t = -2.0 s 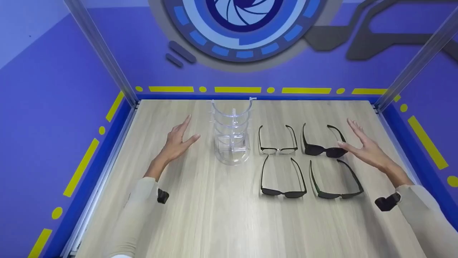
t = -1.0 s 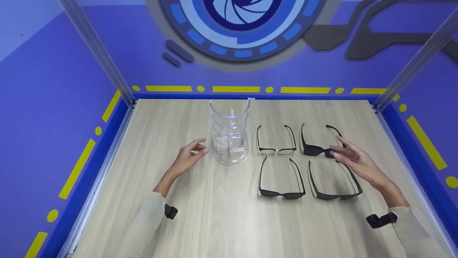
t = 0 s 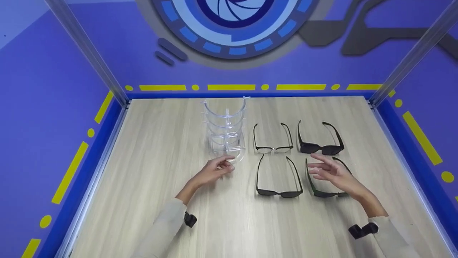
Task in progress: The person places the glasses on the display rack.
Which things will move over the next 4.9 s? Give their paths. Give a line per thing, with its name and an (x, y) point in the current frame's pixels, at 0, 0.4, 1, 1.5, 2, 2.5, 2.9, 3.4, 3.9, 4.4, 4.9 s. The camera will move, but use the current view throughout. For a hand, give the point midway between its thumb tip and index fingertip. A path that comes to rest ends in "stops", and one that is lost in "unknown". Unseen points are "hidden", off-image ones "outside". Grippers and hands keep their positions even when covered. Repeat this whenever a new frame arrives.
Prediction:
slim black sunglasses: (278, 193) (278, 193) (278, 193) (279, 193) (277, 194) (276, 196) (275, 197) (269, 198) (265, 200) (258, 200) (250, 200)
left hand: (236, 166) (247, 174) (258, 179) (260, 177) (261, 179) (258, 181) (256, 183) (250, 184) (246, 185) (239, 186) (231, 187)
right hand: (316, 165) (309, 173) (303, 181) (302, 183) (303, 185) (300, 185) (299, 186) (294, 185) (289, 188) (283, 186) (275, 185)

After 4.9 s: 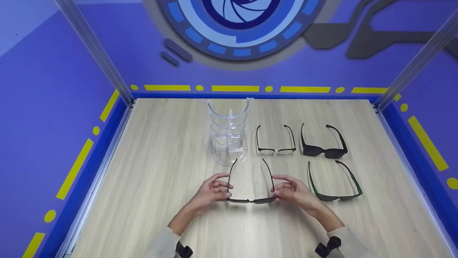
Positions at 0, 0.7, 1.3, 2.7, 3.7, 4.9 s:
slim black sunglasses: (251, 201) (243, 196) (239, 188) (232, 169) (231, 160) (231, 148)
left hand: (232, 187) (225, 184) (220, 179) (212, 161) (213, 154) (213, 142)
right hand: (276, 187) (268, 183) (262, 176) (255, 158) (254, 149) (252, 139)

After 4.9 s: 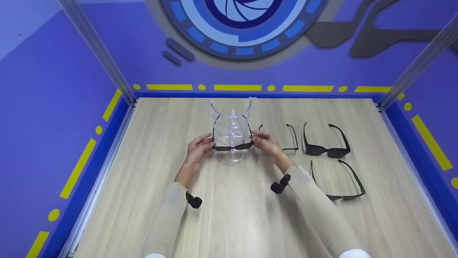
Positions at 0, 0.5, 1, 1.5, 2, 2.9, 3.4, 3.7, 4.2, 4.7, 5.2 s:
left hand: (215, 142) (215, 143) (215, 143) (208, 145) (207, 149) (235, 161) (245, 166) (253, 170) (268, 174) (280, 176) (292, 177)
right hand: (254, 139) (254, 141) (253, 141) (256, 144) (268, 150) (313, 160) (338, 162) (350, 164) (374, 168) (377, 173) (372, 177)

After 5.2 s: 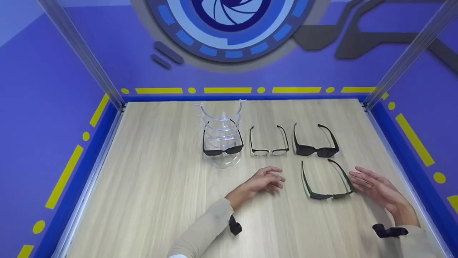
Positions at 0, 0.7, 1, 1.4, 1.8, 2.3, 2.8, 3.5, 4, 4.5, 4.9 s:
green-framed sunglasses: (331, 196) (331, 196) (332, 195) (333, 197) (331, 199) (327, 201) (317, 200) (303, 203) (294, 202) (285, 201) (283, 199)
left hand: (284, 177) (301, 185) (306, 186) (308, 186) (307, 186) (302, 186) (294, 185) (281, 186) (272, 184) (264, 184) (260, 182)
right hand: (360, 175) (352, 178) (354, 182) (353, 184) (352, 186) (349, 187) (341, 188) (328, 187) (318, 186) (309, 183) (305, 180)

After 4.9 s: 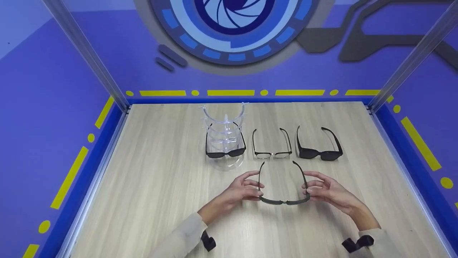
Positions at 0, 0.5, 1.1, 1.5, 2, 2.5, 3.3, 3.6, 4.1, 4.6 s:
green-framed sunglasses: (285, 202) (278, 202) (272, 199) (268, 196) (261, 192) (254, 188) (250, 185) (249, 186) (249, 187) (246, 183)
left hand: (263, 185) (257, 185) (250, 183) (246, 181) (239, 177) (232, 174) (228, 171) (227, 172) (226, 174) (222, 172)
right hand: (308, 183) (303, 183) (296, 181) (292, 178) (285, 174) (279, 172) (275, 169) (274, 169) (274, 171) (270, 168)

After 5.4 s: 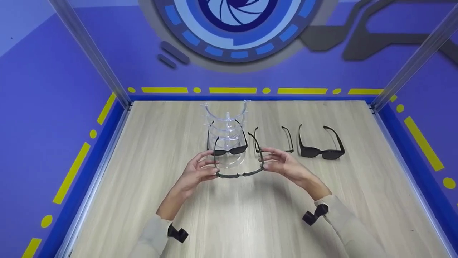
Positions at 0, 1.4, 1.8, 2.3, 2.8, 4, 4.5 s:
green-framed sunglasses: (240, 175) (231, 158) (229, 154) (227, 149) (228, 144) stops
left hand: (218, 163) (211, 149) (209, 145) (207, 141) (209, 137) stops
right hand: (266, 160) (256, 147) (255, 144) (251, 139) stops

